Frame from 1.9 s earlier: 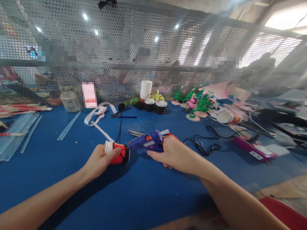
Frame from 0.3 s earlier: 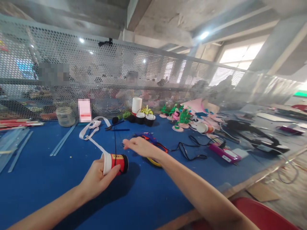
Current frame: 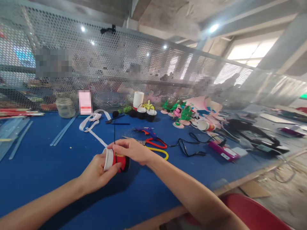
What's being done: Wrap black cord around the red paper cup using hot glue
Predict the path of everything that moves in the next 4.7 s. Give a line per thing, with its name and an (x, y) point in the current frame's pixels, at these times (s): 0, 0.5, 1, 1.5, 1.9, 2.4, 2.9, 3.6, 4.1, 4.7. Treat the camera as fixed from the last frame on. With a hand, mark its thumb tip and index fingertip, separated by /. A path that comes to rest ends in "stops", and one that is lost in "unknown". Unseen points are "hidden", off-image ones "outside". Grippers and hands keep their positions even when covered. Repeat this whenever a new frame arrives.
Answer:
red paper cup: (117, 161) (114, 161) (117, 164) (117, 163) (117, 163) (114, 163) (109, 153) (111, 155) (114, 153) (114, 159)
black cord: (115, 135) (125, 134) (124, 136) (121, 137) (120, 138) (119, 138) (115, 132) (114, 134) (115, 132) (111, 136)
left hand: (119, 164)/(111, 176) (118, 154)/(117, 163) (120, 161)/(112, 173) (119, 164)/(112, 175) (119, 164)/(112, 175) (117, 156)/(115, 164) (112, 147)/(112, 152) (114, 152)/(113, 160) (117, 159)/(118, 164) (119, 156)/(117, 162)
right hand: (111, 147)/(106, 151) (124, 137)/(125, 143) (124, 139)/(125, 145) (122, 143)/(124, 150) (120, 148)/(123, 154) (117, 149)/(123, 155) (119, 157)/(118, 162) (128, 130)/(123, 138) (124, 141)/(127, 149) (127, 144)/(121, 145)

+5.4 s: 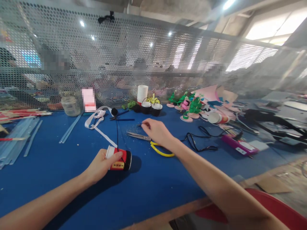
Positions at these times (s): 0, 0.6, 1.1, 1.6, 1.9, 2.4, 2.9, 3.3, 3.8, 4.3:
red paper cup: (119, 159) (117, 158) (116, 158) (113, 152) (114, 152) (114, 153) stops
blue hot glue gun: (146, 126) (150, 115) (144, 130) (144, 140) (145, 145) (144, 150) (144, 152) (144, 150) (145, 147) (146, 147)
left hand: (124, 153)/(120, 163) (123, 154)/(118, 165) (119, 152)/(113, 163) (118, 146)/(116, 156) (118, 146)/(119, 153) (119, 147)/(118, 155) (118, 147)/(118, 155) (119, 146)/(118, 156) (121, 151)/(115, 163) (121, 152)/(117, 163)
right hand: (142, 127)/(141, 127) (152, 123)/(153, 117) (141, 140)/(139, 142) (140, 148)/(145, 153) (141, 152)/(145, 155) (142, 156)/(147, 159) (143, 158)/(147, 161) (143, 155)/(145, 158) (143, 153)/(147, 157) (144, 154)/(150, 157)

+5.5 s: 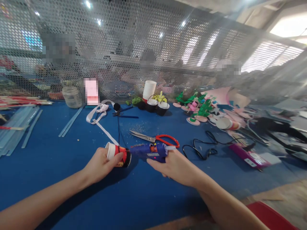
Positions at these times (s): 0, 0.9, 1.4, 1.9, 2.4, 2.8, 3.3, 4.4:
blue hot glue gun: (152, 151) (152, 151) (151, 147) (154, 129) (151, 124) (154, 127) stops
black cord: (118, 129) (118, 129) (118, 129) (118, 129) (118, 129) (116, 128) (124, 130) (130, 130)
left hand: (124, 154)/(123, 161) (122, 151)/(119, 161) (122, 158)/(119, 169) (120, 154)/(117, 163) (119, 155)/(117, 163) (120, 160)/(121, 167) (123, 156)/(123, 163) (127, 156)/(123, 166)
right hand: (149, 160)/(155, 163) (148, 159)/(155, 163) (147, 155)/(153, 162) (150, 134)/(152, 136) (149, 121)/(149, 120) (116, 140)/(114, 149) (124, 143)/(126, 142) (131, 139)/(133, 141)

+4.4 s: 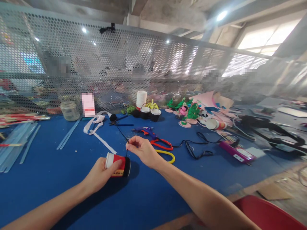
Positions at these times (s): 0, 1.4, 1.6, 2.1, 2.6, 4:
red paper cup: (118, 165) (119, 167) (119, 168) (119, 168) (119, 168) (113, 160)
left hand: (123, 161)/(120, 171) (121, 170)/(117, 182) (122, 170)/(117, 182) (121, 171)/(118, 183) (121, 172)/(121, 182) (118, 151)/(120, 157)
right hand: (126, 145)/(128, 146) (124, 152)/(126, 153) (124, 153)/(126, 154) (124, 152)/(126, 153) (124, 153)/(127, 154) (124, 149)/(127, 158)

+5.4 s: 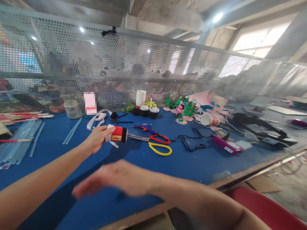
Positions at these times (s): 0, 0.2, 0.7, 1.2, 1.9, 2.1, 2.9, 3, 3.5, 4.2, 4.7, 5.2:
red paper cup: (117, 134) (118, 141) (120, 143) (121, 141) (121, 149) (122, 150) (119, 149) stops
blue hot glue gun: (146, 128) (146, 128) (146, 128) (146, 128) (146, 128) (146, 128) (146, 128) (146, 126) (144, 117) (140, 133) (139, 136) (139, 139)
left hand: (118, 128)/(118, 130) (120, 137)/(120, 136) (121, 137)/(121, 138) (120, 137)/(122, 137) (126, 144)/(124, 150) (127, 147)/(125, 153) (123, 146)/(120, 152) (123, 146)/(120, 153) (123, 147)/(117, 154) (121, 142)/(117, 152) stops
right hand: (112, 147)/(79, 170) (144, 119)/(121, 128) (132, 131)/(128, 133) (132, 152)/(136, 155) (134, 137)/(132, 140) (133, 143)/(124, 139) (148, 128)/(149, 129) (149, 128)/(150, 127) (146, 126)/(146, 123) (139, 147)/(140, 150) (139, 149)/(142, 153) (140, 152)/(143, 156)

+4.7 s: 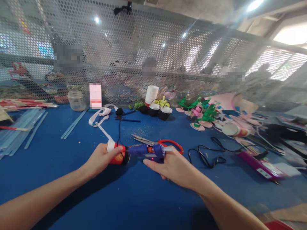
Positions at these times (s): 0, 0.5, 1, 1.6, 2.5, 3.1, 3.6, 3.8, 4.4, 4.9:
blue hot glue gun: (151, 152) (150, 155) (150, 156) (150, 152) (151, 152) (150, 155) (150, 157) (150, 158) (150, 152) (154, 141)
left hand: (124, 147)/(117, 157) (123, 147)/(119, 156) (123, 148)/(118, 158) (124, 151)/(115, 160) (125, 152)/(116, 162) (124, 150)/(114, 161) (124, 151)/(115, 161) (123, 150)/(115, 160) (124, 153)/(118, 164) (124, 151)/(118, 161)
right hand: (145, 160)/(149, 165) (146, 164)/(150, 169) (146, 164)/(150, 169) (146, 159)/(152, 165) (146, 159)/(150, 165) (147, 161)/(152, 169) (147, 163)/(151, 169) (147, 166)/(151, 172) (146, 158)/(150, 165) (149, 149)/(157, 154)

